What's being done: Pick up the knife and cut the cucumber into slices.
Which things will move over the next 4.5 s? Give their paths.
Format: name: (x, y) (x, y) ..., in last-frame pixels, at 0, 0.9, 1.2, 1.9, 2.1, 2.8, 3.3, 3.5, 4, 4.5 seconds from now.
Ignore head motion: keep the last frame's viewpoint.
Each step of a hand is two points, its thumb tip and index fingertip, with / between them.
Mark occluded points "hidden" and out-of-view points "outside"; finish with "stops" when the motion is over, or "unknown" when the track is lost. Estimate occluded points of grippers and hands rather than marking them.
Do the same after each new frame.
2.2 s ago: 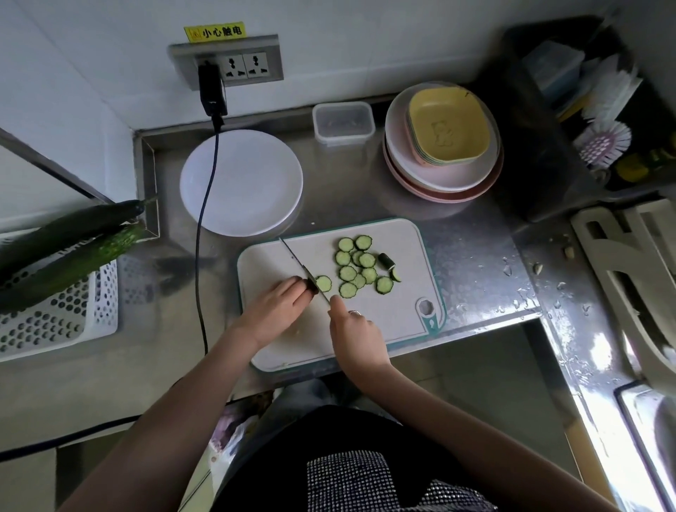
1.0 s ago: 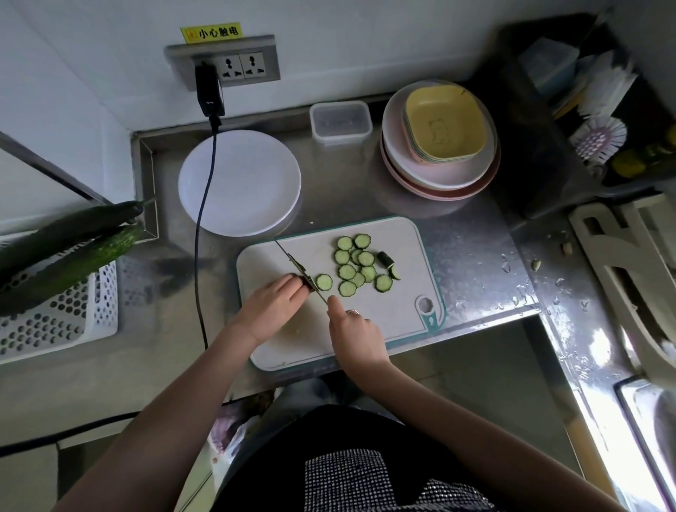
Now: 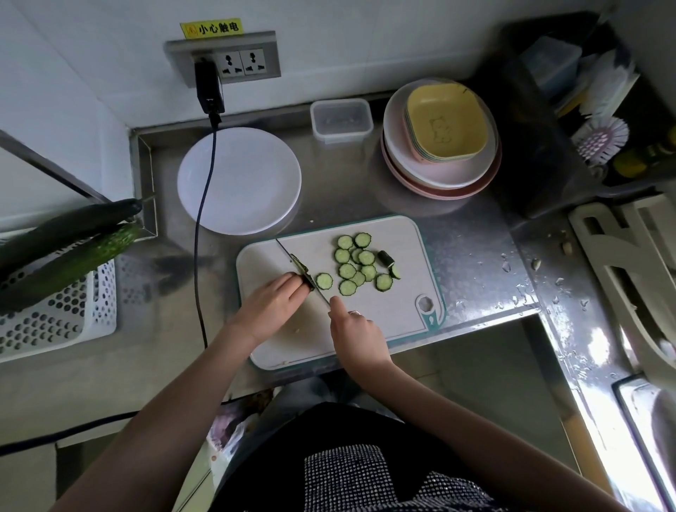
kitchen knife with black handle: (312, 281) (312, 280) (312, 280) (306, 280) (310, 280) (300, 282) (301, 281) (316, 272) (299, 282) (297, 283)
left hand: (295, 292)/(303, 287) (291, 291)/(301, 288) (294, 292)/(299, 292) (289, 293)/(296, 294) (286, 295)/(296, 293) (283, 310)/(295, 291) (283, 297)/(289, 293) stops
right hand: (342, 319)/(337, 310) (338, 314)/(338, 309) (339, 315)/(336, 309) (338, 325)/(329, 308) (340, 319)/(333, 302) (341, 321)/(328, 308) (335, 319)/(325, 305) (334, 305)/(336, 305) (327, 313)/(326, 309) (335, 318)/(324, 305)

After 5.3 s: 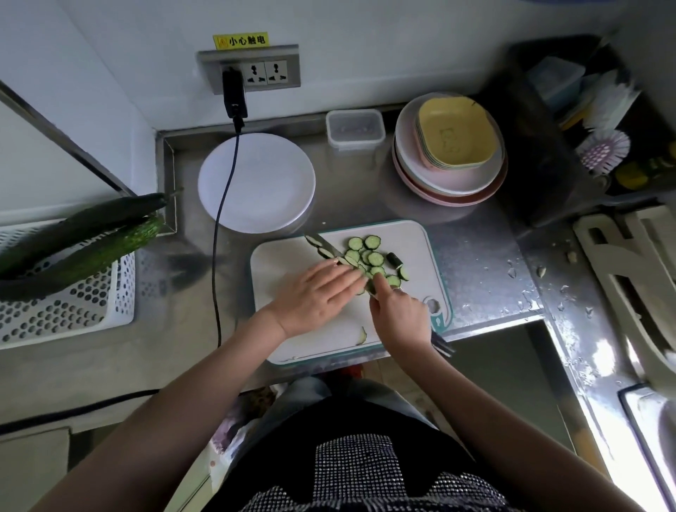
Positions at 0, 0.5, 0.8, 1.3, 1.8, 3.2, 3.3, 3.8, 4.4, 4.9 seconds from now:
kitchen knife with black handle: (352, 267) (395, 285) (401, 294) (415, 293) (418, 282) (416, 291) (416, 291) (415, 298) stops
left hand: (343, 287)/(358, 274) (381, 292)/(384, 264) (382, 281)/(378, 258) (411, 288)/(406, 285) (319, 294)/(319, 280) (336, 276)/(351, 262) (351, 320)/(355, 305) (359, 344)/(362, 329) (364, 337)/(365, 326) (373, 318)/(371, 311)
right hand: (377, 291)/(377, 281) (417, 297)/(412, 282) (433, 305)/(421, 291) (456, 317)/(437, 293) (440, 297)/(447, 295) (430, 314)/(435, 315) (430, 312)/(435, 314) (426, 316)/(431, 317) (430, 317)/(436, 318) (434, 317)/(439, 317)

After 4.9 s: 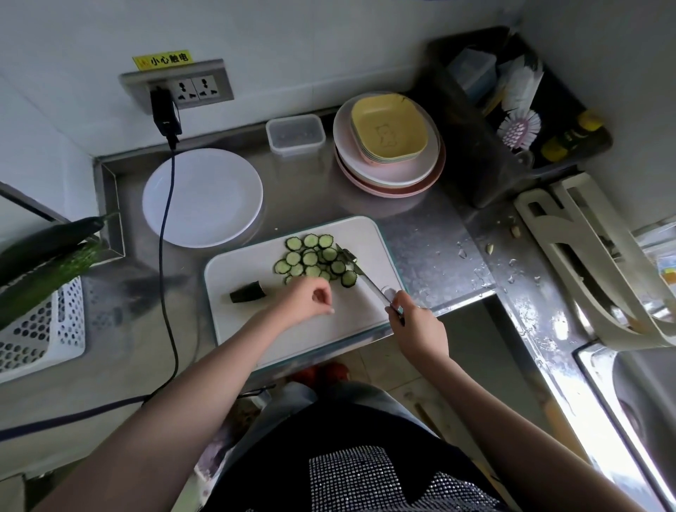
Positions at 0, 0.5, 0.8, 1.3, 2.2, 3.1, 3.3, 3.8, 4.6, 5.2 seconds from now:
kitchen knife with black handle: (374, 287) (350, 278) (285, 280) (257, 285) (260, 284) (257, 281) (257, 280) (271, 269) (260, 286) (254, 282)
left hand: (332, 314)/(329, 307) (270, 264)/(277, 254) (251, 310)/(244, 296) (239, 312)/(247, 296) (241, 303)/(247, 293) (238, 310)/(247, 293) (240, 308)/(248, 293) (245, 305)/(247, 293) (245, 303)/(246, 292) (247, 298)/(243, 295)
right hand: (389, 305)/(394, 304) (365, 298)/(372, 301) (304, 304)/(305, 299) (298, 318)/(282, 300) (298, 314)/(283, 299) (285, 308)/(285, 302) (286, 308)/(284, 302) (292, 299)/(290, 292) (292, 318)/(284, 309) (282, 310)/(280, 304)

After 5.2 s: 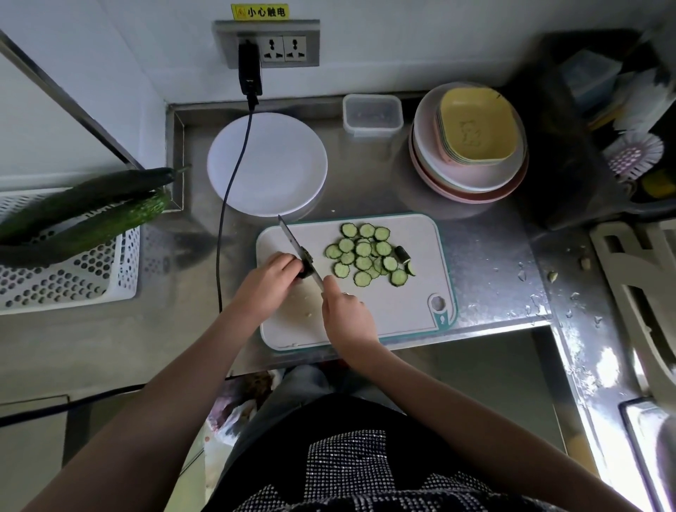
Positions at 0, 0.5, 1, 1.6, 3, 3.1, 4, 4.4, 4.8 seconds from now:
kitchen knife with black handle: (307, 263) (313, 263) (306, 265) (333, 267) (320, 274) (321, 278) (317, 277) (327, 268) (319, 273)
short cucumber piece: (302, 270) (299, 272) (301, 270) (307, 281) (317, 280) stops
left hand: (295, 277)/(292, 273) (294, 277)/(292, 276) (293, 277)/(290, 276) (301, 285)/(298, 287) (310, 287)/(312, 287) (309, 288)/(309, 291) (303, 295)/(312, 289) (301, 306)/(309, 296) (299, 300)/(313, 287)
right hand: (330, 297)/(329, 290) (337, 301)/(336, 297) (331, 299)/(328, 290) (351, 299)/(353, 299) (344, 314)/(343, 310) (352, 320)/(344, 313) (348, 318)/(342, 310) (346, 304)/(349, 303) (340, 309)/(342, 306)

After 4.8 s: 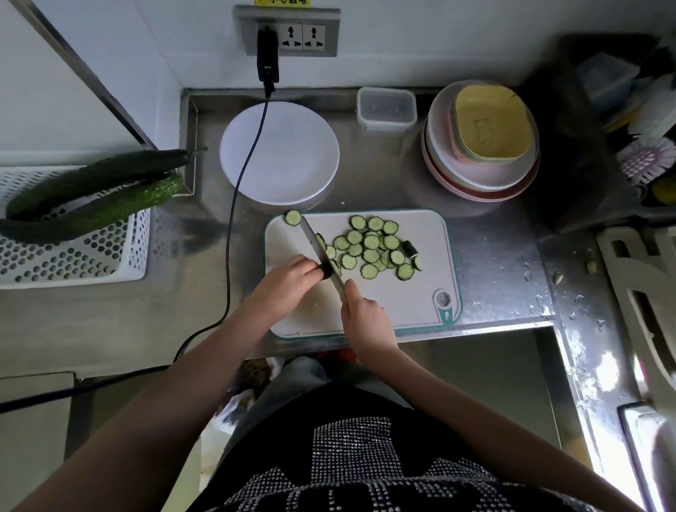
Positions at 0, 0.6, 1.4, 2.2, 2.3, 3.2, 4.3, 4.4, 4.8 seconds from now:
left hand: (305, 288)/(321, 277) (302, 291)/(319, 278) (300, 291)/(318, 276) (304, 288)/(319, 273) (301, 290)/(318, 276) (301, 290)/(314, 280) (296, 289)/(307, 285) (297, 289)/(306, 284) (302, 287)/(314, 276)

